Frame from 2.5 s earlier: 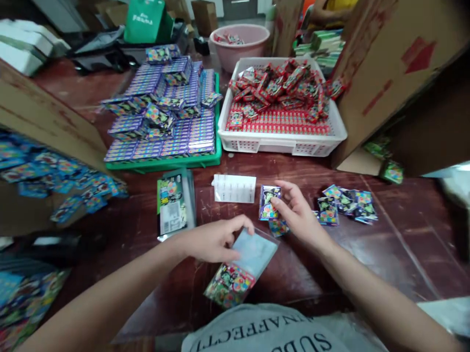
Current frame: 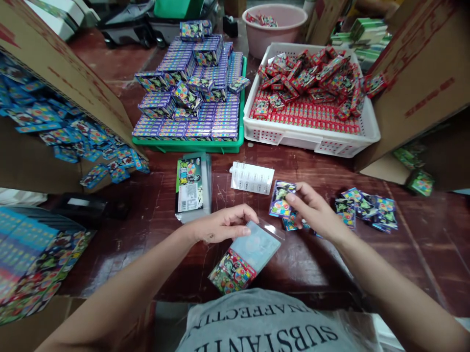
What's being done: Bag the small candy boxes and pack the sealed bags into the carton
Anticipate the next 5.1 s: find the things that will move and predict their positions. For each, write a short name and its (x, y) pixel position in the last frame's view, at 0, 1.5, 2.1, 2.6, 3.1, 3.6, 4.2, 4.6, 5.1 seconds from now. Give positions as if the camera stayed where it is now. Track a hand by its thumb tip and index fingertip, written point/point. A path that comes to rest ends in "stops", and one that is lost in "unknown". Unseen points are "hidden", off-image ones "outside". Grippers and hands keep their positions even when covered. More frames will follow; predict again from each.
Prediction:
clear candy bag with printed card: (246, 258) (245, 263) (239, 259) (237, 262) (239, 265) (237, 268) (240, 265) (245, 266) (237, 271)
small purple candy box: (283, 199) (275, 233) (269, 228) (256, 238) (254, 247) (249, 255) (253, 251) (256, 255) (251, 257)
small blue candy box: (292, 223) (292, 223) (292, 223) (292, 223) (294, 222) (263, 215) (294, 210) (287, 210) (272, 237)
left hand: (251, 232)/(255, 225) (254, 239)/(255, 224) (249, 235)/(253, 223) (244, 232)/(249, 217) (246, 235)/(254, 234) (246, 239)/(258, 236) (248, 235)/(257, 234) (251, 238)/(262, 238) (248, 242)/(253, 233)
right hand: (288, 199)/(288, 200) (276, 223)/(269, 214) (270, 218)/(264, 211) (260, 229)/(257, 239) (302, 227)/(291, 210) (266, 214)/(262, 211) (288, 216)/(280, 189) (293, 231)/(283, 197) (288, 254)/(256, 225)

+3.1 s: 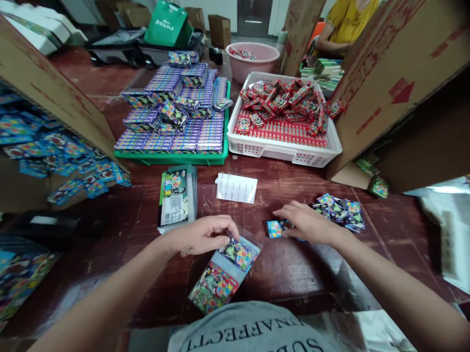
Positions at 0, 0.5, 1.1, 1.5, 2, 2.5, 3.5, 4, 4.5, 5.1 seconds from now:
clear candy bag with printed card: (224, 274) (222, 276) (225, 274) (229, 274) (221, 280) (214, 272) (235, 269) (232, 270) (229, 275) (220, 284)
small purple candy box: (238, 254) (233, 262) (237, 258) (240, 261) (236, 265) (219, 267) hidden hidden hidden hidden
small blue candy box: (278, 229) (240, 224) (274, 217) (266, 217) (247, 245) (221, 247) hidden hidden hidden hidden
left hand: (231, 243)/(238, 242) (230, 247)/(241, 242) (232, 242)/(241, 242) (235, 245)/(246, 245) (232, 249)/(237, 241) (218, 237)/(216, 225) (225, 244)/(223, 231) (224, 237)/(225, 236) (222, 244)/(223, 240) (222, 240)/(226, 235)
right hand: (284, 233)/(274, 217) (248, 221)/(246, 219) (271, 223)/(263, 197) (275, 236)/(265, 205) (270, 258)/(240, 232) (248, 252)/(236, 241) (249, 238)/(245, 228) (244, 237)/(241, 236) (245, 238)/(243, 239) (195, 283)/(189, 271)

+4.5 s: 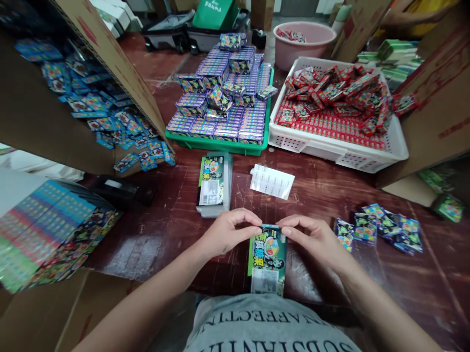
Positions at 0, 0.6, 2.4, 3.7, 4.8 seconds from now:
clear candy bag with printed card: (267, 261) (258, 267) (150, 262) hidden outside
filled green candy display carton: (51, 233) (51, 233) (51, 233) (100, 263) (60, 287)
left hand: (262, 231)/(262, 227) (259, 227)/(262, 223) (126, 279)/(151, 250) (77, 222)/(76, 225) outside
right hand: (286, 230)/(282, 231) (237, 260)/(233, 248) (169, 212)/(158, 205) unknown

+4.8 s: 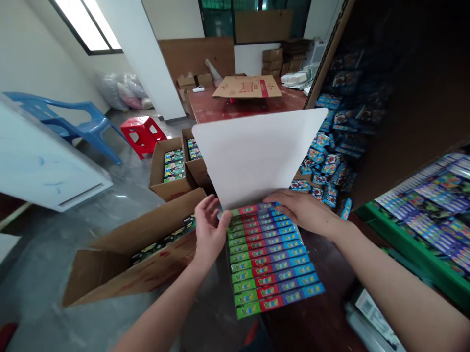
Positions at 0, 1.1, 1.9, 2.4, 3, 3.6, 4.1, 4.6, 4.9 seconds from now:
clear candy bag with printed card: (251, 210) (262, 214) hidden hidden hidden hidden hidden hidden hidden
filled green candy display carton: (269, 259) (273, 265) (280, 282) (289, 306) (276, 257) (275, 251) (276, 253) (272, 245) (267, 238)
left hand: (229, 216)/(211, 202) (251, 224)/(248, 217) (204, 166)/(240, 184) (276, 263)/(271, 231) (259, 299)/(278, 265) (264, 292)/(273, 260) (244, 291)/(284, 279) (264, 297)/(282, 274) (257, 278)/(275, 260)
right hand: (277, 206)/(264, 203) (272, 220)/(269, 212) (309, 260)/(292, 227) (300, 288)/(287, 246) (304, 291)/(288, 268) (309, 285)/(289, 272) (308, 294)/(289, 275) (311, 292)/(291, 277) (332, 251)/(328, 229)

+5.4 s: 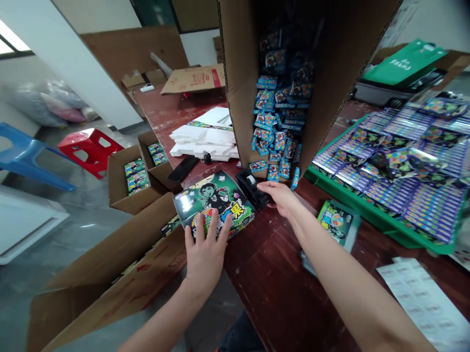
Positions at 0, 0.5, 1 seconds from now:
left hand: (221, 239)/(233, 216) (221, 239)/(232, 216) (233, 250)/(232, 219)
right hand: (258, 183)/(258, 184) (264, 197)/(265, 200) (254, 243)/(254, 225)

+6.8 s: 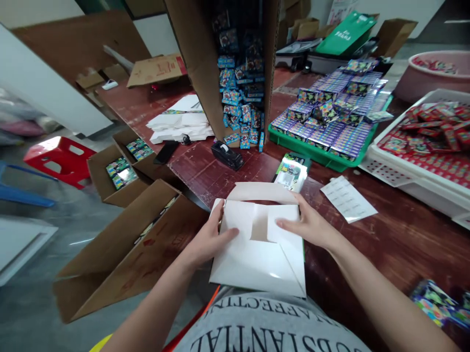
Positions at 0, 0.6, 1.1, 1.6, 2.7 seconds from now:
empty display carton with white flaps: (260, 244) (255, 248) (200, 245) hidden (222, 136)
clear candy bag with printed card: (291, 174) (291, 174) (291, 174) (291, 174) (301, 206)
left hand: (238, 228)/(224, 201) (229, 248)/(229, 224) unknown
right hand: (277, 221)/(280, 191) (262, 230)/(266, 220) (230, 260)/(241, 222) (362, 191)/(373, 185) (316, 190)/(315, 183)

